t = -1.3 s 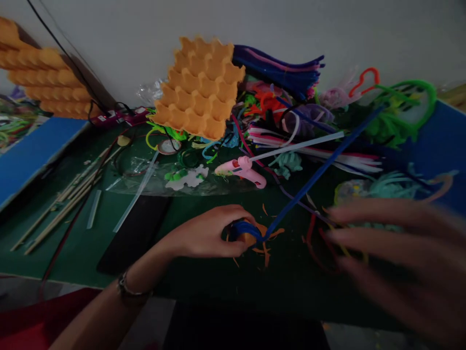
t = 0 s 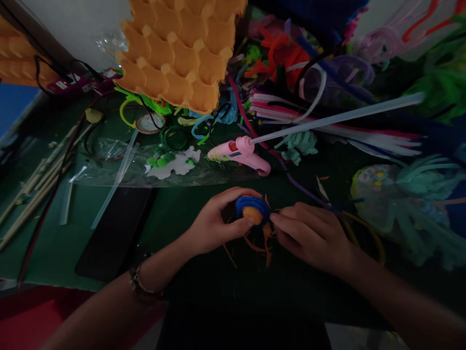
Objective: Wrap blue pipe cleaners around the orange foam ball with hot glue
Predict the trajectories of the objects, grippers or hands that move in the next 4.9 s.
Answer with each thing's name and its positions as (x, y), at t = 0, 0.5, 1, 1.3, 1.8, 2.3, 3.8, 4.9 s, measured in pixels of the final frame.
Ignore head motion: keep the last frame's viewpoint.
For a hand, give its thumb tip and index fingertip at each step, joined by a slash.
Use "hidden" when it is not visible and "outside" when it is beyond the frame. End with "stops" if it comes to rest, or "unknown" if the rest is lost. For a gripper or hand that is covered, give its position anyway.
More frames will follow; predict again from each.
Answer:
orange foam ball: (252, 212) (256, 215) (258, 219) (258, 220) (258, 215) (259, 222) (258, 216) (258, 215)
blue pipe cleaner: (265, 209) (263, 213) (263, 223) (263, 224) (262, 210) (260, 224) (260, 208) (256, 207)
left hand: (259, 220)/(262, 200) (261, 230)/(263, 206) (262, 230)/(267, 213) (262, 231)/(268, 213) (268, 231)/(263, 201) (261, 232)/(276, 203) (264, 228)/(264, 203) (268, 233)/(266, 203)
right hand: (277, 221)/(271, 222) (275, 216)/(279, 225) (279, 219)/(294, 243) (282, 223)/(292, 235) (288, 216)/(283, 225) (271, 227)/(270, 226) (288, 215)/(278, 220) (273, 230)/(267, 213)

